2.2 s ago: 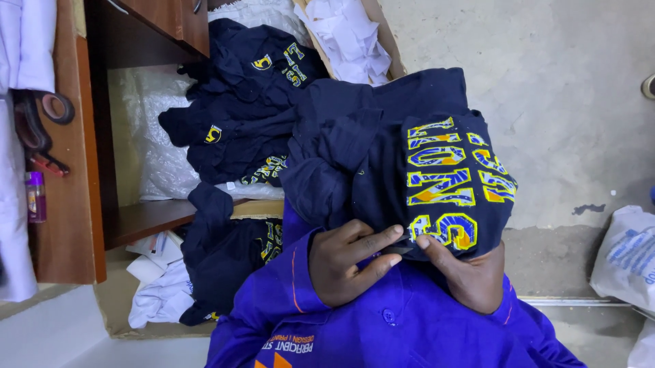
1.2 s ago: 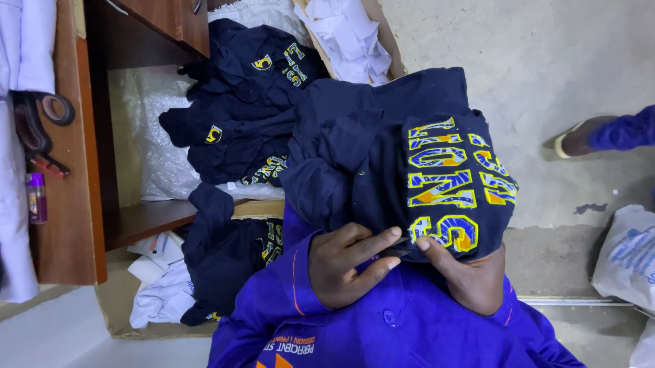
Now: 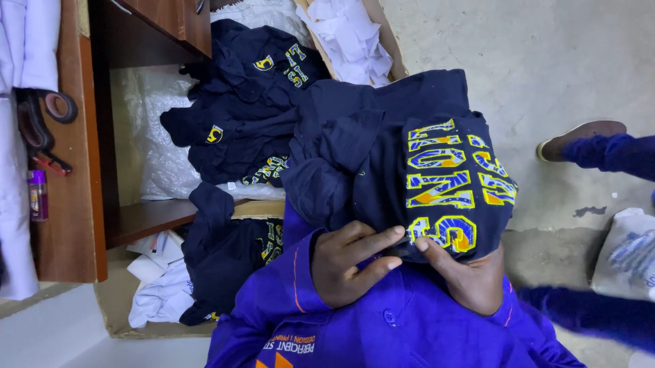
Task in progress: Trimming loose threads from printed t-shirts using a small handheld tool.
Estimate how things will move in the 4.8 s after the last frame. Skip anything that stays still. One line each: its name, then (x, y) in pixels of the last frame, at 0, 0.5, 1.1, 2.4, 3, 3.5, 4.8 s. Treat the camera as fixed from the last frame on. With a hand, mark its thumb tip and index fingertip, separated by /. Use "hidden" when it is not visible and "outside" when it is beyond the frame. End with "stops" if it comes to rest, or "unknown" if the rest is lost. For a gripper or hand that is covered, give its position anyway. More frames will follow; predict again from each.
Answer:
navy t-shirt with yellow lettering: (399, 166) (401, 165) (401, 164) (401, 164) (400, 164) (401, 164) (405, 180)

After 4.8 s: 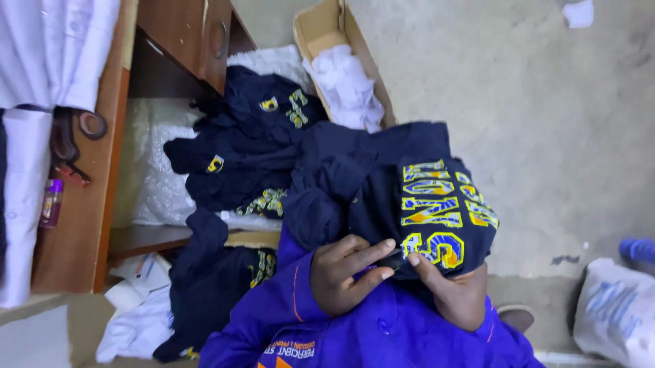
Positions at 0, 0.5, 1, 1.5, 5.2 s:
small purple thread snips: (392, 259) (395, 261) (385, 248) (381, 252) (380, 267)
left hand: (389, 271)/(389, 243) (397, 273)/(390, 245) (388, 259)/(378, 234) (384, 260)/(371, 238) (383, 278)/(369, 249)
right hand: (412, 254)/(420, 238) (408, 243)/(409, 238) (404, 237)/(420, 224) (407, 237)/(424, 222) unknown

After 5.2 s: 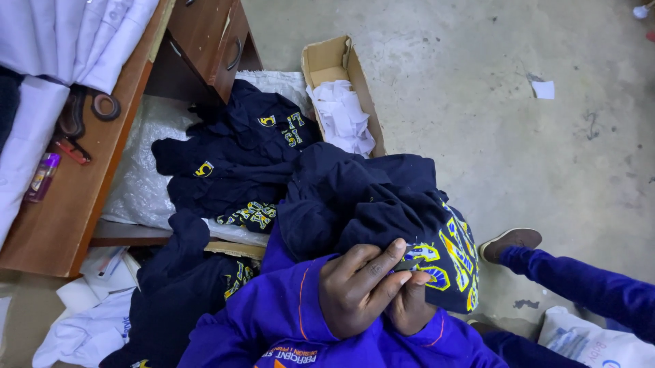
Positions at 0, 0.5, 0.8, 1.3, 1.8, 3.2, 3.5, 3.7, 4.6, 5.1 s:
small purple thread snips: (404, 263) (403, 264) (397, 263) (385, 260) (402, 264) (403, 262) (400, 261) (405, 263) stops
left hand: (404, 274)/(399, 245) (401, 280)/(398, 247) (397, 277)/(396, 243) (392, 269)/(383, 237) (401, 275)/(394, 250) (402, 273)/(395, 246) (402, 270)/(395, 242) (403, 273)/(396, 248) stops

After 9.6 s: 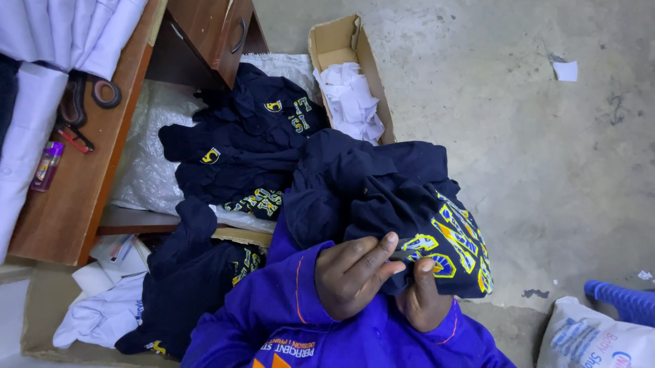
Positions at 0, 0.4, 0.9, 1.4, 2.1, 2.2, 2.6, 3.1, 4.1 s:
left hand: (398, 263)/(392, 239) (398, 262)/(392, 236) (395, 257)/(393, 239) (400, 262)/(392, 240) (400, 259)/(394, 240) (398, 258)/(394, 237) (397, 261)/(389, 240) (395, 260)/(392, 238) (389, 272)/(393, 248)
right hand: (430, 260)/(409, 226) (429, 262)/(415, 224) (430, 261)/(415, 225) (427, 263)/(410, 228) (425, 322)/(408, 284) (422, 330)/(405, 290) (439, 333)/(428, 306) (393, 341)/(386, 310) (418, 277)/(425, 245)

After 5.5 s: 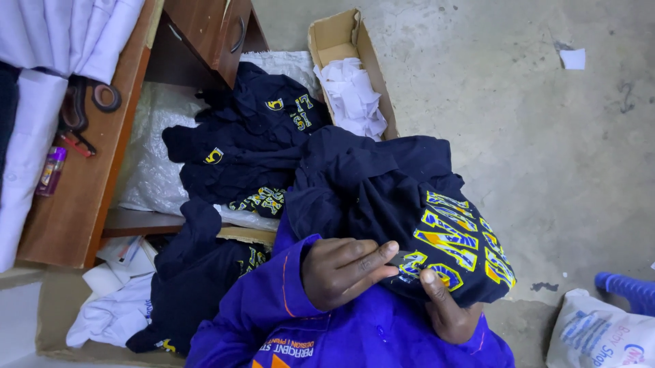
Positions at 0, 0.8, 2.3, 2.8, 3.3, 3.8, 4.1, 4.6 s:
small purple thread snips: (398, 261) (410, 277) (395, 257) (397, 260) (396, 259) (402, 262) (403, 263) (407, 266)
left hand: (393, 270)/(394, 248) (400, 280)/(406, 263) (395, 257)/(402, 247) (392, 257)/(400, 250) (396, 260)/(401, 251) (400, 262)/(405, 252) (402, 261)/(407, 252) (402, 271)/(403, 252)
right hand: (428, 272)/(430, 245) (450, 246)/(441, 225) (411, 271)/(416, 245) (409, 273)/(413, 250) (412, 274)/(420, 244) stops

